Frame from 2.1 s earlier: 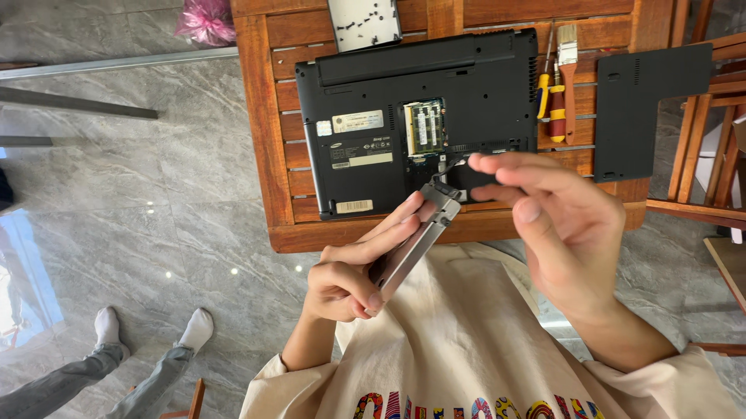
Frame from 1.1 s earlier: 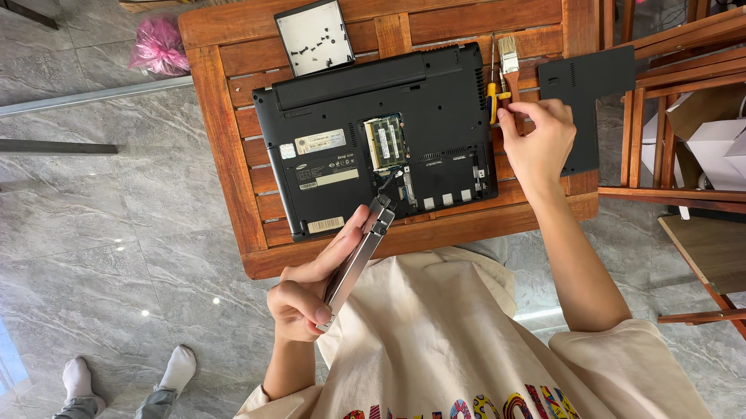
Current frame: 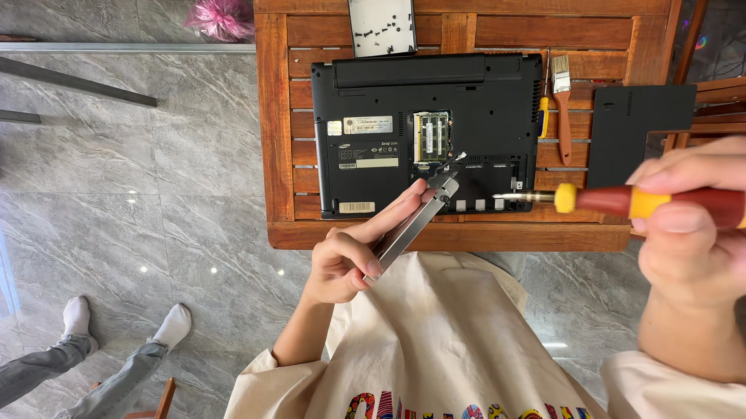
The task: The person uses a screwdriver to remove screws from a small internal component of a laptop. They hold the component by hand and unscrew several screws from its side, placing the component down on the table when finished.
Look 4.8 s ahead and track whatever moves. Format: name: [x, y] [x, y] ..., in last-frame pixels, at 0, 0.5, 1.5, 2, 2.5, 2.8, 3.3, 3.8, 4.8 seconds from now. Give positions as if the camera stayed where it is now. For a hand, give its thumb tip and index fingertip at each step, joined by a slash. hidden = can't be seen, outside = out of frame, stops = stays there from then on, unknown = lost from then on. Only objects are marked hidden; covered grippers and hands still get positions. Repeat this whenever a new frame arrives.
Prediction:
silver laptop drive in metal bracket: [408, 227] [412, 218] [411, 217] [403, 213] [406, 207] [405, 206] [403, 204] [401, 198] [403, 197]
red and yellow screwdriver: [624, 201] [555, 192] [526, 149] [509, 135] [495, 125] [487, 119] [472, 133] [466, 135] [476, 142]
left hand: [361, 273]/[374, 268] [368, 261]/[379, 256] [365, 259]/[376, 256] [359, 245]/[371, 241] [365, 239]/[372, 235] [362, 236]/[369, 233] [360, 232]/[369, 228] [359, 226]/[368, 219] [362, 223]/[371, 218]
right hand: [669, 188]/[646, 187] [542, 178]/[554, 162] [462, 153]/[489, 102] unknown

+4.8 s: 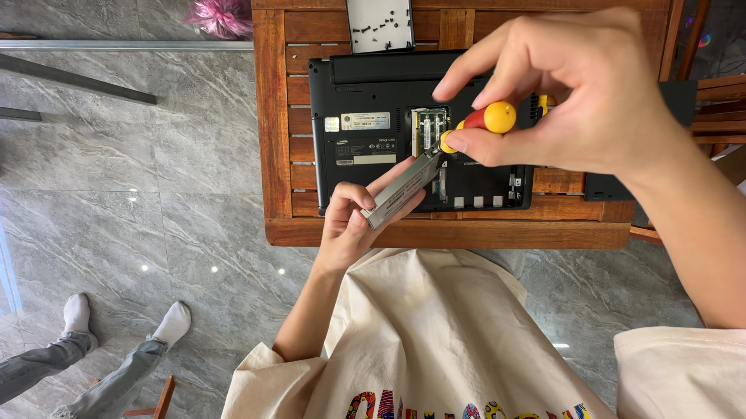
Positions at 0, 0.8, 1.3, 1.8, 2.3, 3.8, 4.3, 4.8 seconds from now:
silver laptop drive in metal bracket: [402, 191] [412, 197] [412, 197] [413, 197] [416, 196] [408, 181] [407, 174] [409, 172]
red and yellow screwdriver: [472, 128] [465, 121] [466, 122] [473, 117] [464, 119] [499, 165] [497, 166] [489, 167]
left hand: [361, 217]/[370, 212] [368, 219]/[382, 223] [367, 222]/[381, 222] [369, 220]/[381, 221] [369, 213]/[381, 215] [373, 204]/[390, 210] stops
right hand: [441, 134]/[486, 109] [442, 123]/[450, 98] [474, 111]/[440, 99] [440, 140]/[447, 86] [442, 121]/[461, 98] [525, 166]/[518, 154] [515, 177]/[522, 162] [506, 177]/[509, 164]

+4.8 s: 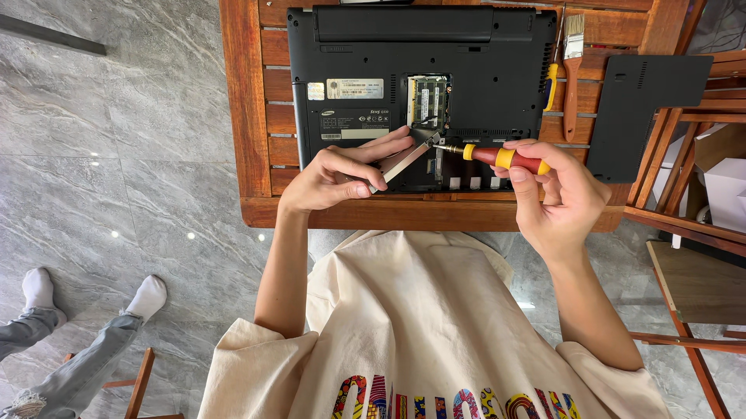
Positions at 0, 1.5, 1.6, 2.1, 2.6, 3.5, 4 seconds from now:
silver laptop drive in metal bracket: [406, 159] [399, 156] [398, 156] [395, 156] stops
red and yellow screwdriver: [495, 156] [484, 142] [486, 146] [485, 145] [488, 150] [481, 147] [474, 146]
right hand: [514, 169]/[518, 154] [499, 151]/[490, 133] [515, 151]/[493, 134] [507, 148]/[507, 130] [504, 137]/[524, 155] [498, 134]/[529, 157] [510, 153]/[504, 94]

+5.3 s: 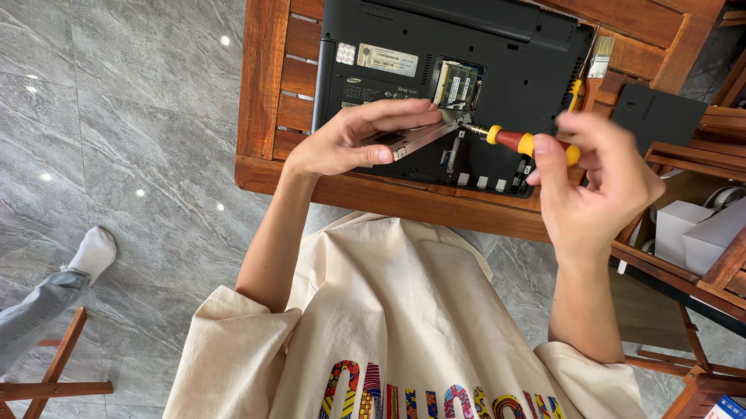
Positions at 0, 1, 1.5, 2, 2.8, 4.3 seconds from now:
red and yellow screwdriver: [522, 142] [525, 127] [523, 129] [525, 131] [522, 134] [520, 126]
left hand: [391, 157]/[426, 110] [393, 156]/[426, 131] [391, 153]/[426, 129] [392, 156]/[425, 132] [388, 151]/[424, 127] [390, 156]/[425, 135]
right hand: [542, 133]/[557, 122] [528, 116]/[564, 126] [530, 128]/[537, 112] [526, 114]/[553, 134] [527, 139]/[538, 124] [539, 133]/[560, 109]

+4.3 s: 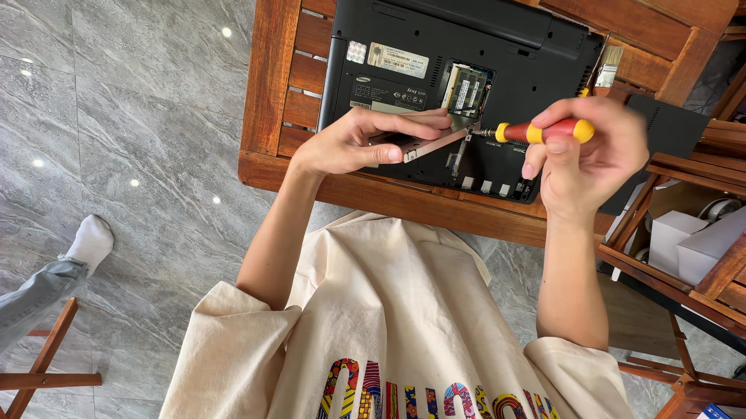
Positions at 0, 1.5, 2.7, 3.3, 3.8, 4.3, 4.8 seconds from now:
silver laptop drive in metal bracket: [436, 141] [437, 138] [428, 133] [456, 147] [507, 166] [509, 176] [508, 180]
red and yellow screwdriver: [533, 133] [546, 135] [607, 135] [540, 176] [525, 190] stops
left hand: [401, 158]/[436, 138] [402, 153]/[431, 130] [376, 130]/[425, 100] [400, 123]/[452, 100] [461, 220]/[503, 188] [469, 238]/[506, 209] [468, 244]/[506, 212]
right hand: [552, 140]/[574, 118] [550, 143]/[562, 125] [612, 146]/[598, 107] [494, 150]/[527, 123] [439, 216]/[562, 116] stops

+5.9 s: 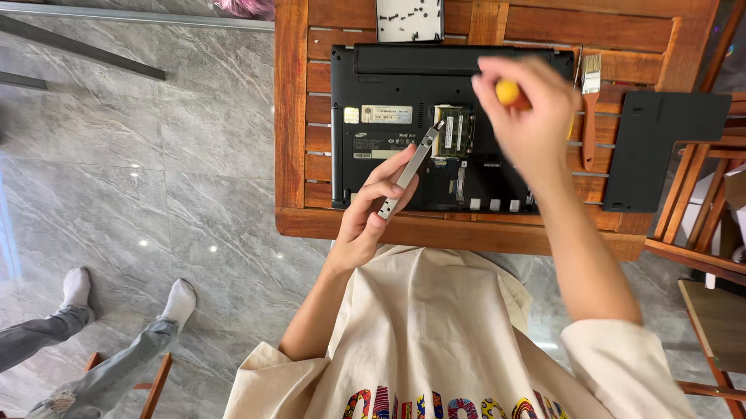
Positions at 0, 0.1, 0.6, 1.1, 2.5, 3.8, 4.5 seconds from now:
silver laptop drive in metal bracket: [409, 171] [408, 168] [400, 161] [406, 166] [445, 169] stops
red and yellow screwdriver: [511, 94] [481, 46] [437, 23] [484, 44] [487, 240] [473, 250] [562, 208]
left hand: [378, 216]/[403, 200] [377, 214]/[401, 198] [370, 209]/[396, 190] [375, 213]/[406, 193] [429, 215]/[449, 191] [428, 214]/[448, 190] [420, 213]/[444, 195]
right hand: [473, 81]/[477, 71] [453, 45]/[457, 37] [434, 25]/[432, 16] [448, 46]/[461, 51] [451, 202]/[447, 206] [441, 222]/[440, 210] [564, 220]/[538, 187]

